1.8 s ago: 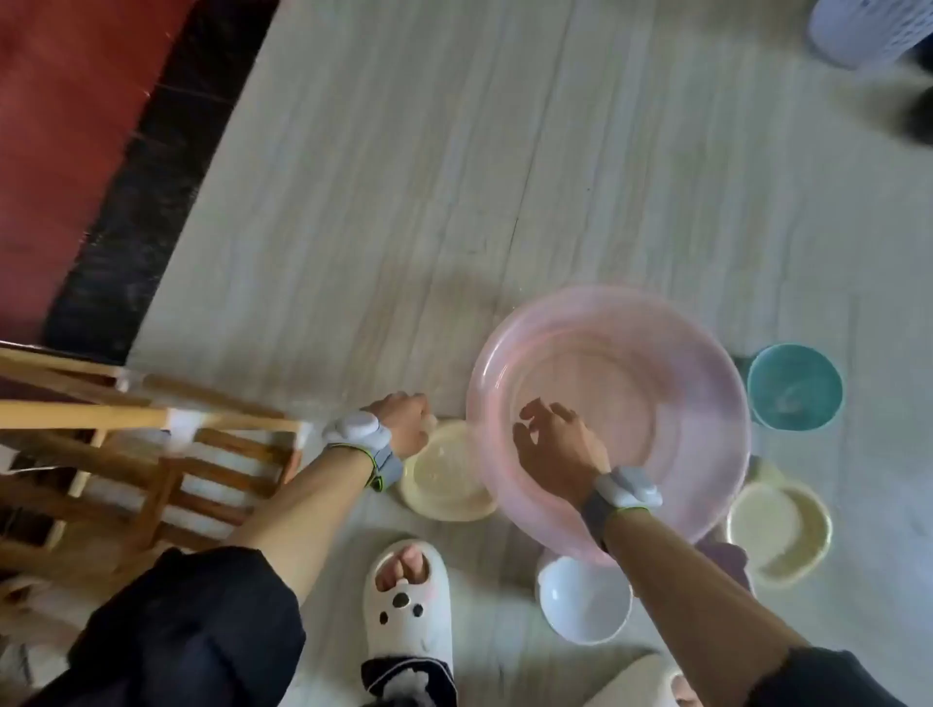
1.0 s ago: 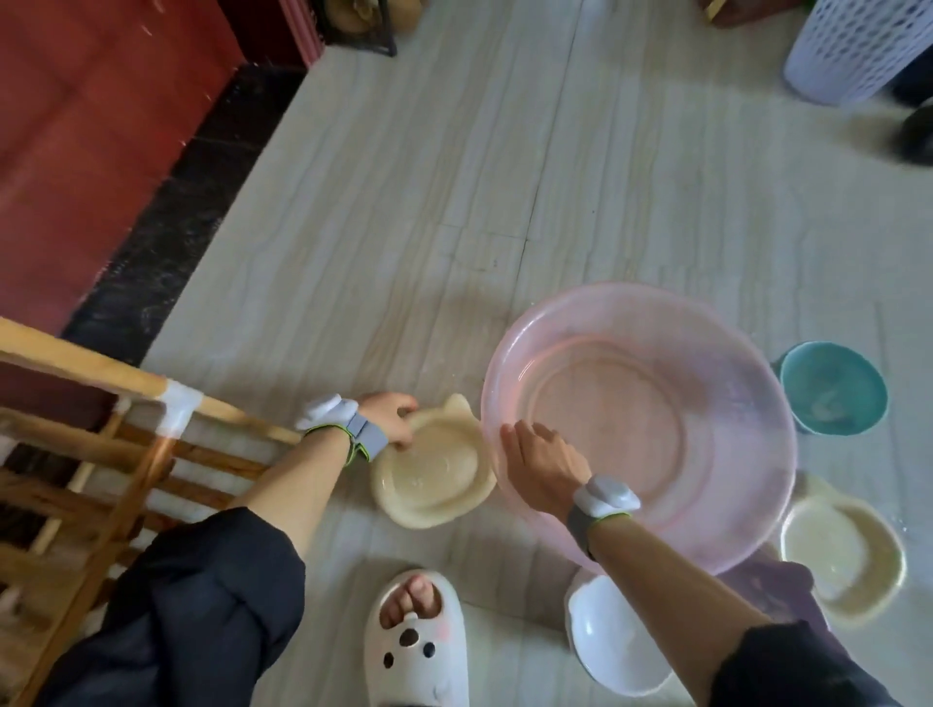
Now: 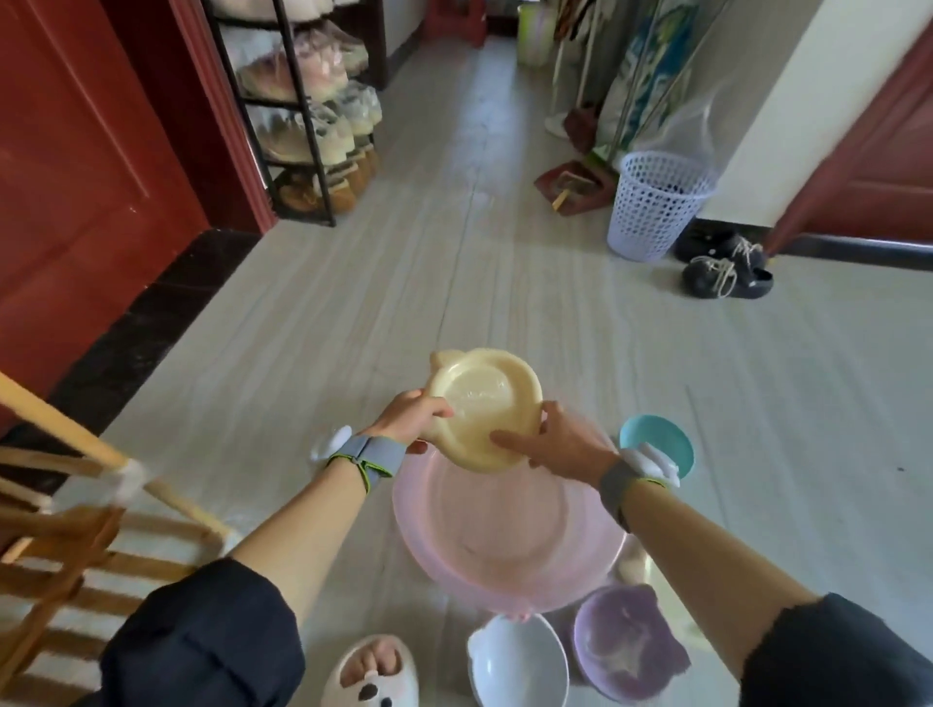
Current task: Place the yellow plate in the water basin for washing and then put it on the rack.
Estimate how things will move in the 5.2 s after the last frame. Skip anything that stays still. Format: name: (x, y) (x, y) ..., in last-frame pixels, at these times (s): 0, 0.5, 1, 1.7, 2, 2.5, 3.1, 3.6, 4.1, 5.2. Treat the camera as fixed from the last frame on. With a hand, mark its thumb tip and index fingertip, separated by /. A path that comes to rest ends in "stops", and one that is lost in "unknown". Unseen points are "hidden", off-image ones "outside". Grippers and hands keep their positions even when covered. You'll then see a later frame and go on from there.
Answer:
yellow bear-shaped plate: (484, 407) (499, 472) (481, 472) (469, 476) (479, 491) (479, 470) (466, 465) (463, 458) (472, 465) (497, 478)
left hand: (449, 411)/(445, 410) (470, 486)/(466, 476) (469, 482)/(441, 463) (450, 482)/(438, 479) (457, 491)/(447, 486) (464, 468)/(459, 465) (454, 458)/(440, 463) (442, 446)/(426, 456) (450, 441)/(437, 461) (447, 443)/(450, 459)
right hand: (492, 436)/(531, 414) (524, 487)/(535, 500) (527, 514)/(514, 505) (508, 546)/(482, 486) (524, 497)/(527, 477) (478, 508)/(499, 496) (528, 515)/(532, 516) (488, 543)/(469, 480) (499, 544)/(482, 475) (483, 551)/(463, 472)

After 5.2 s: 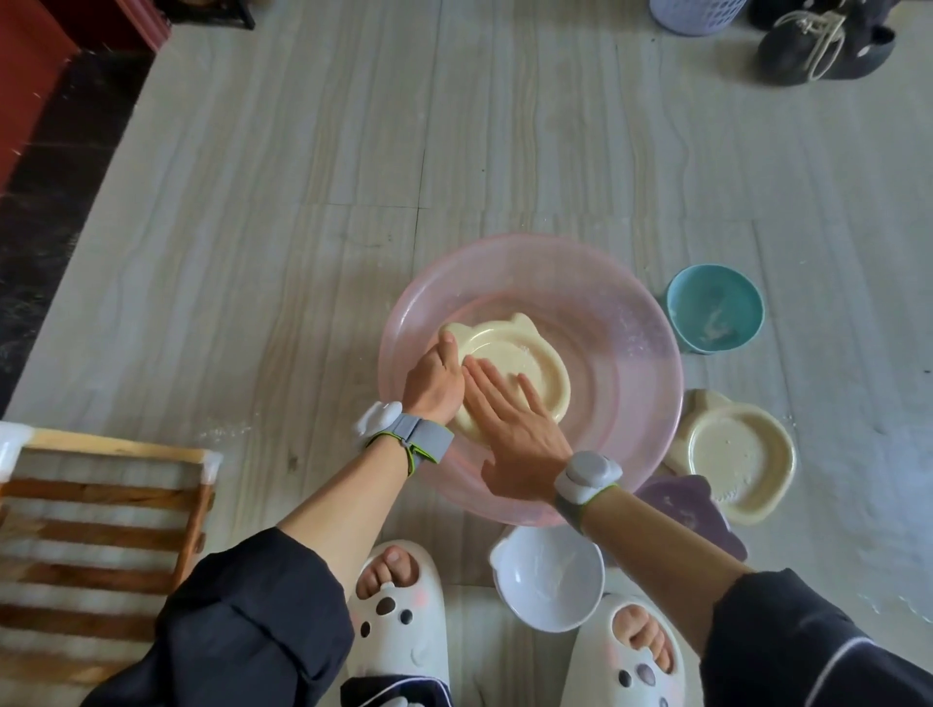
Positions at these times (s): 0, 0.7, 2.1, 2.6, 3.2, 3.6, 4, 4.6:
yellow bear-shaped plate: (513, 373) (470, 346) (505, 391) (483, 362) (489, 363) (493, 397) (485, 410) (491, 392)
left hand: (444, 334)/(451, 351) (429, 323)/(427, 348) (477, 383)/(463, 376) (454, 362)/(439, 363) (450, 355)/(440, 361) (454, 363)/(443, 367) (454, 384)/(456, 383) (445, 385)/(447, 380)
right hand: (501, 457)/(468, 369) (545, 404)/(535, 403) (541, 381)/(547, 353) (527, 418)/(509, 394) (509, 434)/(472, 400) (549, 407)/(554, 356) (531, 420)/(504, 386) (558, 413)/(546, 412)

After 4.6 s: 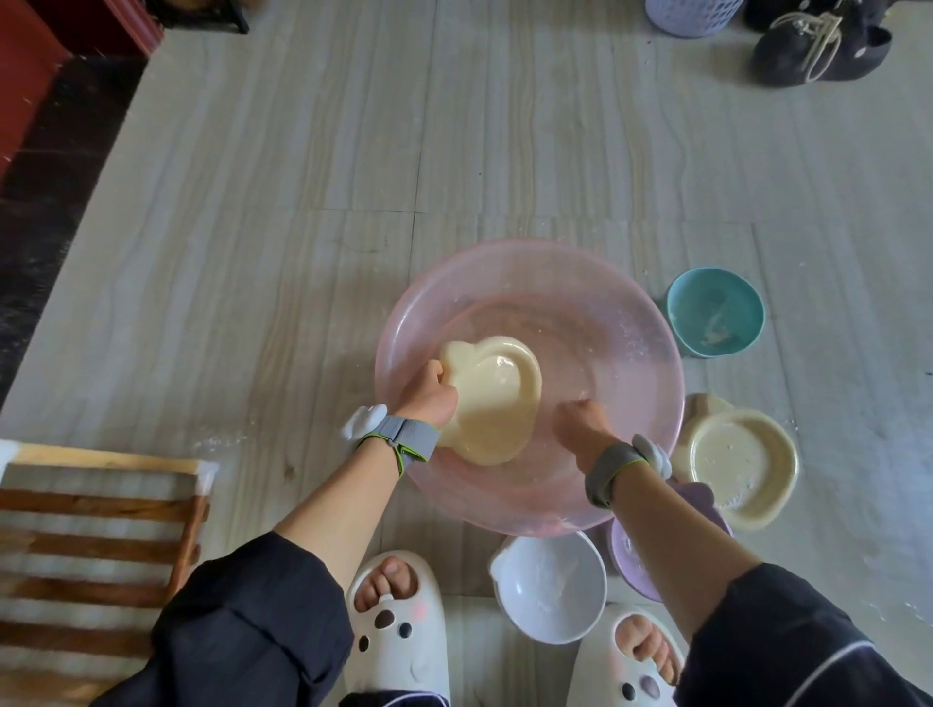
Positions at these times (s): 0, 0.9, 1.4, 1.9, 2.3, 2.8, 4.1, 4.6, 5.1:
yellow bear-shaped plate: (490, 399) (503, 401) (501, 445) (501, 467) (517, 425) (506, 407) (490, 391) (491, 381) (498, 413)
left hand: (444, 393)/(445, 388) (457, 374)/(449, 375) (479, 407)/(445, 397) (477, 433)/(449, 424) (493, 390)/(479, 394) (473, 404)/(449, 376) (434, 374)/(440, 382) (440, 393)/(440, 409) (441, 403)/(439, 382)
right hand: (558, 421)/(547, 419) (533, 387)/(549, 399) (535, 439)/(538, 421) (539, 458)/(545, 468) (555, 401)/(563, 401) (548, 396)/(558, 403) (576, 410)/(596, 410) (495, 449)/(464, 422) (544, 409)/(551, 406)

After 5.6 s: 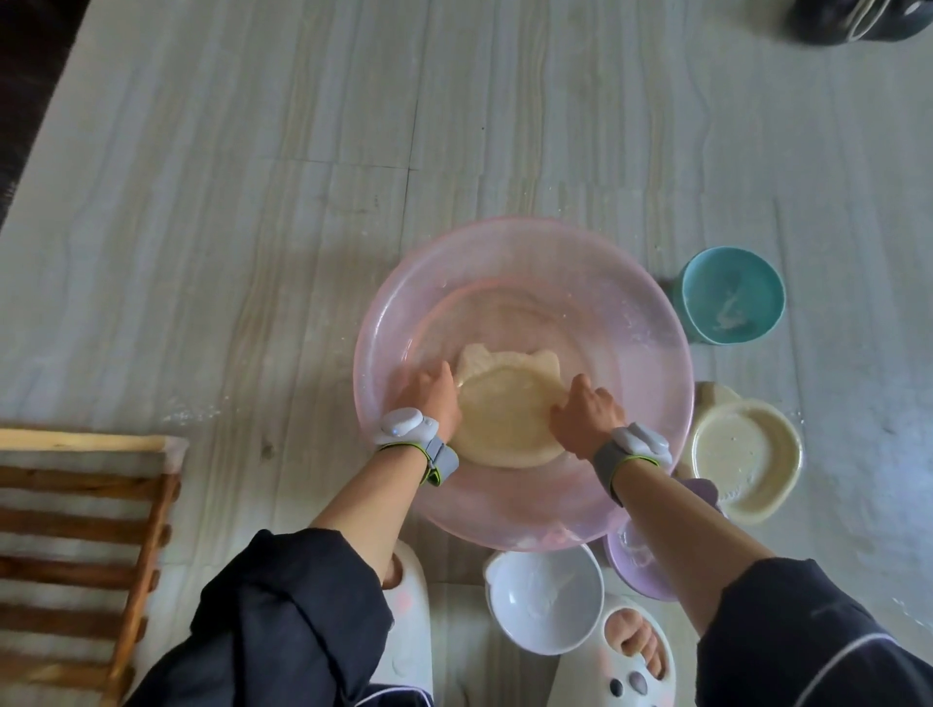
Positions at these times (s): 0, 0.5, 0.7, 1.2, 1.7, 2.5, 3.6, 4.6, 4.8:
yellow bear-shaped plate: (509, 408) (507, 382) (516, 343) (546, 306) (559, 326) (612, 388) (637, 429) (631, 423) (658, 425)
left hand: (442, 384)/(439, 384) (459, 368)/(430, 371) (463, 341)/(442, 335) (476, 301)/(448, 289) (477, 357)/(471, 336) (450, 439)/(465, 406) (415, 478)/(397, 471) (425, 484)/(406, 450) (422, 485)/(402, 455)
right hand: (561, 404)/(574, 402) (562, 385)/(579, 380) (573, 347)/(584, 343) (617, 321)/(634, 306) (660, 324)/(647, 307) (680, 393)/(659, 401) (705, 407)/(690, 434) (687, 439)/(654, 408) (691, 441)/(677, 401)

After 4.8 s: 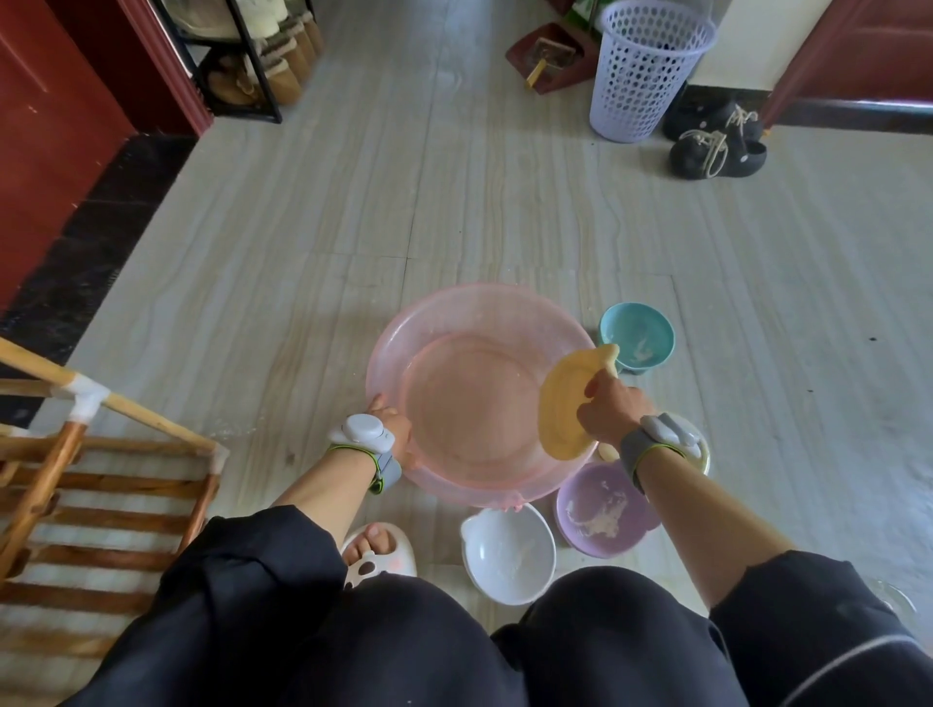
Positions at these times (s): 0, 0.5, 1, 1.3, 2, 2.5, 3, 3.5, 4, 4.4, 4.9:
yellow bear-shaped plate: (573, 402) (557, 395) (483, 359) (480, 356) (446, 326) (218, 378) (61, 464) outside outside outside outside
left hand: (412, 458)/(398, 443) (415, 457)/(399, 445) (436, 366)/(437, 362) (445, 369)/(438, 362) (399, 358)/(398, 369) (145, 459)/(155, 459) outside outside outside outside outside
right hand: (592, 408)/(585, 387) (590, 408)/(574, 384) (522, 385)/(526, 364) (537, 348)/(539, 365) (488, 364)/(488, 345) (289, 372)/(315, 371) (139, 462)/(133, 438) (12, 471)/outside (104, 495)/(37, 448) (101, 500)/(31, 451) (102, 501)/(31, 454)

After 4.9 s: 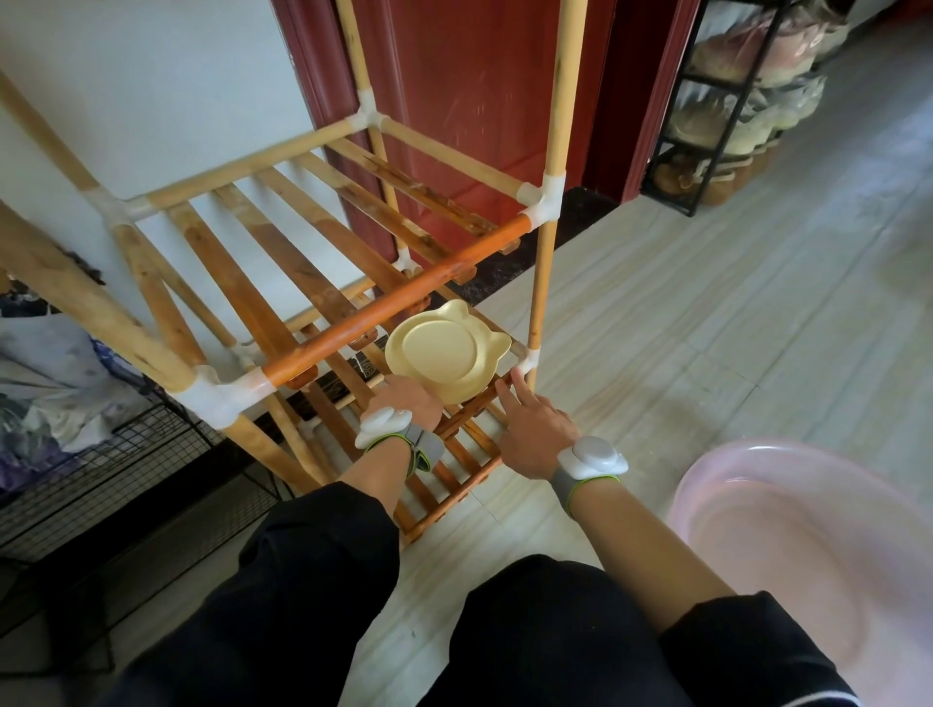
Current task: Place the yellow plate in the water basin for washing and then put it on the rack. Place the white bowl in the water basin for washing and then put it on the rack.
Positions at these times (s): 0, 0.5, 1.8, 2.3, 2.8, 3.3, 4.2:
left hand: (414, 393)/(392, 397) (430, 388)/(390, 372) outside/(699, 677) (695, 705)/(690, 686) (793, 702)/(704, 666) (864, 497)/(847, 476) (802, 545)/(788, 536)
right hand: (513, 434)/(496, 378) (522, 432)/(506, 382) outside outside outside outside (859, 559)/(847, 606)

